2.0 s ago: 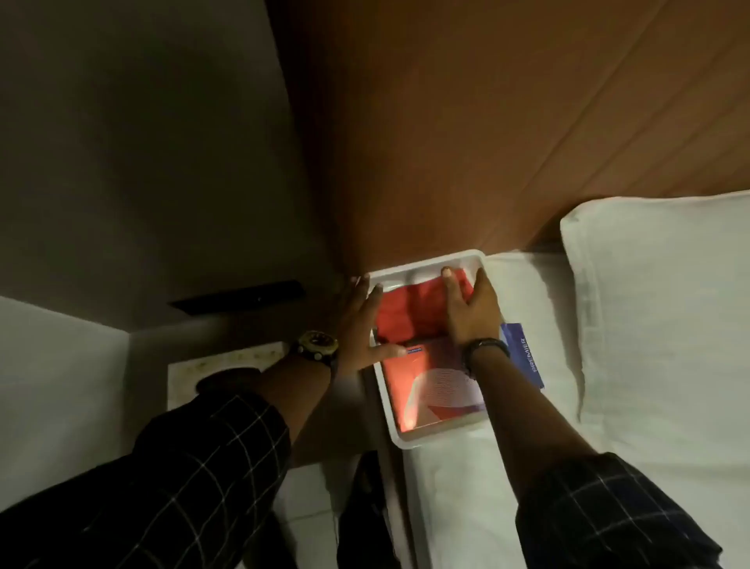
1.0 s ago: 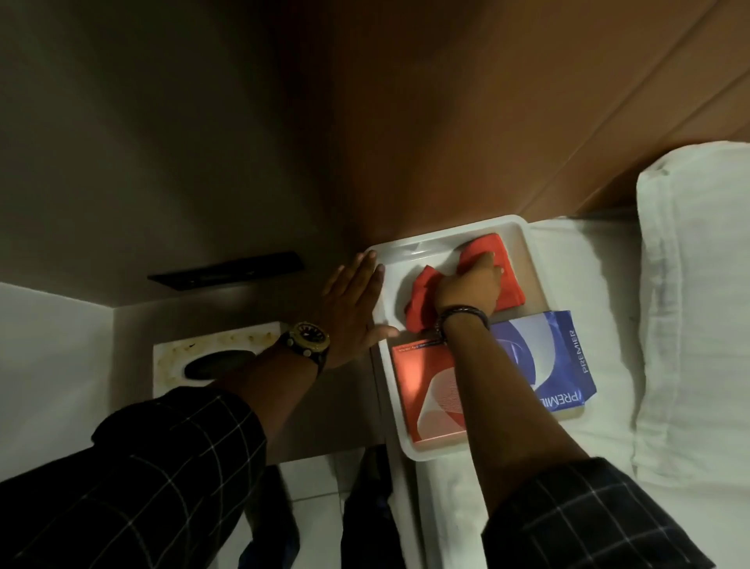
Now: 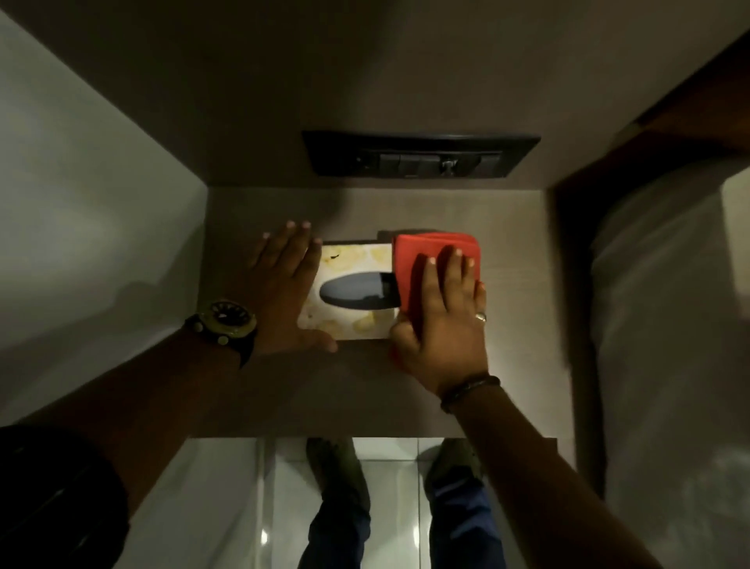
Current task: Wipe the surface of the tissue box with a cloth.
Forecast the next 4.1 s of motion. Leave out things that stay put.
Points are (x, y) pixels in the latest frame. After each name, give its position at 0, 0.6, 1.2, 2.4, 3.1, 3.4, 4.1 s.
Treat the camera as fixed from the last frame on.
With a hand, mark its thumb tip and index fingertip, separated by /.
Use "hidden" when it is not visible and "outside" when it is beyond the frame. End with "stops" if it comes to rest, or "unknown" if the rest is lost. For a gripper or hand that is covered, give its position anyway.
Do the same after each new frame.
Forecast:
red cloth: (434, 282) (433, 281) (440, 274) (394, 282) (408, 272) (390, 285) (393, 276)
white tissue box lid with oval slot: (369, 291) (370, 290) (368, 290) (353, 290) (355, 287) (349, 290) (342, 290)
right hand: (401, 313)/(430, 256) (395, 280)/(423, 242) (408, 264)/(448, 238) (358, 299)/(367, 254) (373, 254)/(405, 219) (363, 312)/(372, 264) (350, 266)/(378, 229)

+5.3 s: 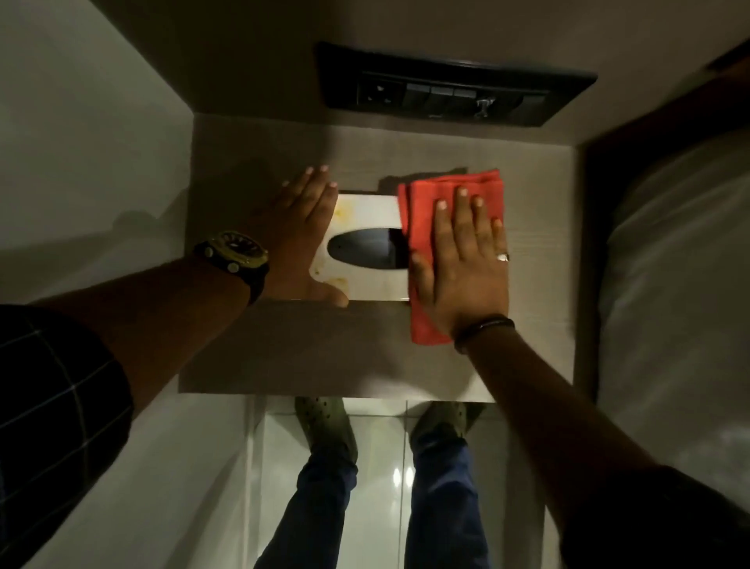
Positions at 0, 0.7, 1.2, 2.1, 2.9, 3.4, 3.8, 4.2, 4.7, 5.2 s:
red cloth: (451, 249) (399, 253) (391, 233) (368, 229) (384, 231) (304, 244) (366, 236) (331, 253) (387, 257) (301, 250)
white tissue box lid with oval slot: (375, 248) (337, 246) (327, 248) (424, 250) (324, 248) (387, 250) (424, 251) (402, 252) (354, 250) (387, 250)
left hand: (345, 302)/(333, 180) (369, 279)/(333, 160) (439, 266)/(433, 211) (418, 227)/(408, 172) (431, 235)/(417, 173) (324, 194)/(334, 180) (412, 246)/(401, 187) (358, 309)/(368, 253) (420, 302)/(443, 260) (340, 287)/(318, 236)
right hand: (422, 251)/(449, 201) (461, 208)/(488, 176) (494, 198)/(534, 182) (459, 194)/(493, 158) (468, 194)/(499, 161) (471, 196)/(507, 162) (475, 196)/(508, 163) (473, 195)/(509, 162) (482, 193)/(516, 162) (482, 194)/(518, 164)

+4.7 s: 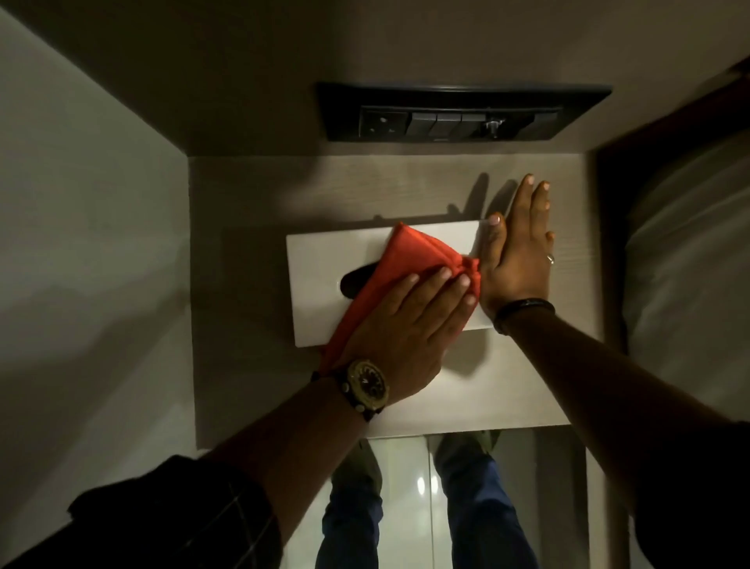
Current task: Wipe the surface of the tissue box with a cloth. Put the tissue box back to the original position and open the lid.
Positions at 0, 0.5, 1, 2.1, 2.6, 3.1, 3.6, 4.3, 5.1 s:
red cloth: (404, 287) (315, 289) (356, 220) (324, 248) (408, 260) (401, 259) (473, 260) (629, 257) outside
white tissue box lid with oval slot: (369, 282) (403, 279) (425, 250) (404, 262) (454, 263) (461, 262) (398, 259) (407, 261) (407, 261)
left hand: (444, 333)/(466, 288) (360, 325)/(332, 274) (410, 263)/(397, 203) (376, 264)/(347, 209) (416, 247)/(387, 191) (324, 232)/(308, 181) (323, 233)/(305, 187) (360, 252)/(325, 195) outside
right hand: (499, 214)/(531, 179) (499, 215)/(533, 180) (496, 215)/(535, 185) (484, 211)/(505, 174) (486, 209)/(509, 173) (350, 250)/(368, 199) (444, 233)/(506, 195) (721, 206)/outside outside

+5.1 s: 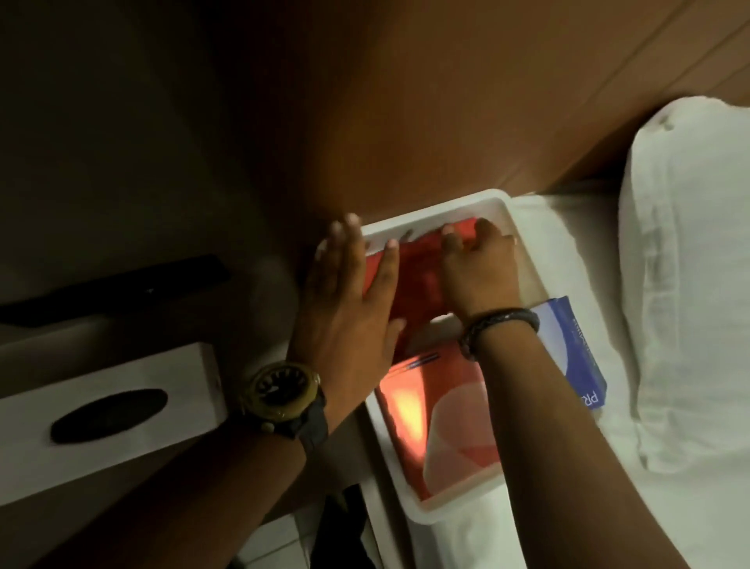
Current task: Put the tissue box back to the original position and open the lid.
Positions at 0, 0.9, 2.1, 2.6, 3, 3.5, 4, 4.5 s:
white tissue box lid with oval slot: (108, 417) (108, 417) (118, 407) (123, 404) (120, 408) (122, 522) (151, 513) (154, 513)
grey tissue box base: hidden hidden hidden hidden hidden (118, 413) (118, 413) (132, 405)
left hand: (399, 326)/(387, 248) (359, 322)/(328, 245) (26, 430)/(25, 441) (24, 430)/(34, 435) (21, 436)/(22, 439) (12, 561)/(4, 555) (41, 540)/(51, 545) (47, 439)/(61, 452)
right hand: (453, 229)/(464, 229) (428, 266)/(445, 204) (211, 362)/(213, 392) (210, 364)/(212, 385) (213, 364)/(205, 392) (218, 474)/(205, 486) (218, 469)/(246, 448) (190, 402)/(229, 383)

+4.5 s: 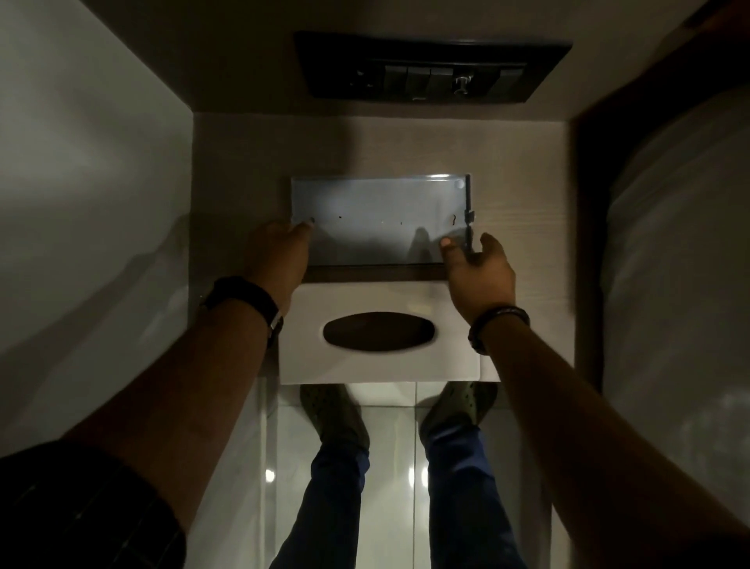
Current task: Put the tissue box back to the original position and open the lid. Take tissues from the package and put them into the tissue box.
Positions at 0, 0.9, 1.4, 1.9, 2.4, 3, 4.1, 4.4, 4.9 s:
white tissue box lid with oval slot: (380, 332) (388, 311) (394, 311) stops
left hand: (306, 224)/(310, 243) (309, 278)/(302, 290) (324, 294)/(281, 282) outside outside outside unknown
right hand: (448, 237)/(473, 235) (450, 289)/(469, 305) (497, 289)/(510, 288) outside outside unknown

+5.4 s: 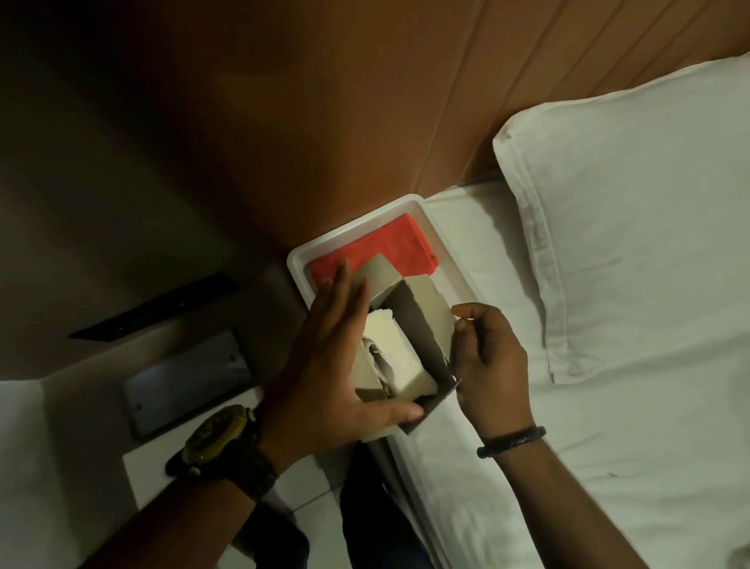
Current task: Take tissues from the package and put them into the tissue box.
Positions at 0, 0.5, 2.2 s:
red and blue tissue package: (398, 346) (394, 351) (416, 344)
stack of white tissues: (396, 355) (396, 355) (509, 285)
left hand: (420, 414)/(369, 275) (418, 422)/(363, 285) (441, 428)/(364, 278)
right hand: (463, 323)/(451, 313) (429, 324)/(417, 312) (546, 303)/(537, 294)

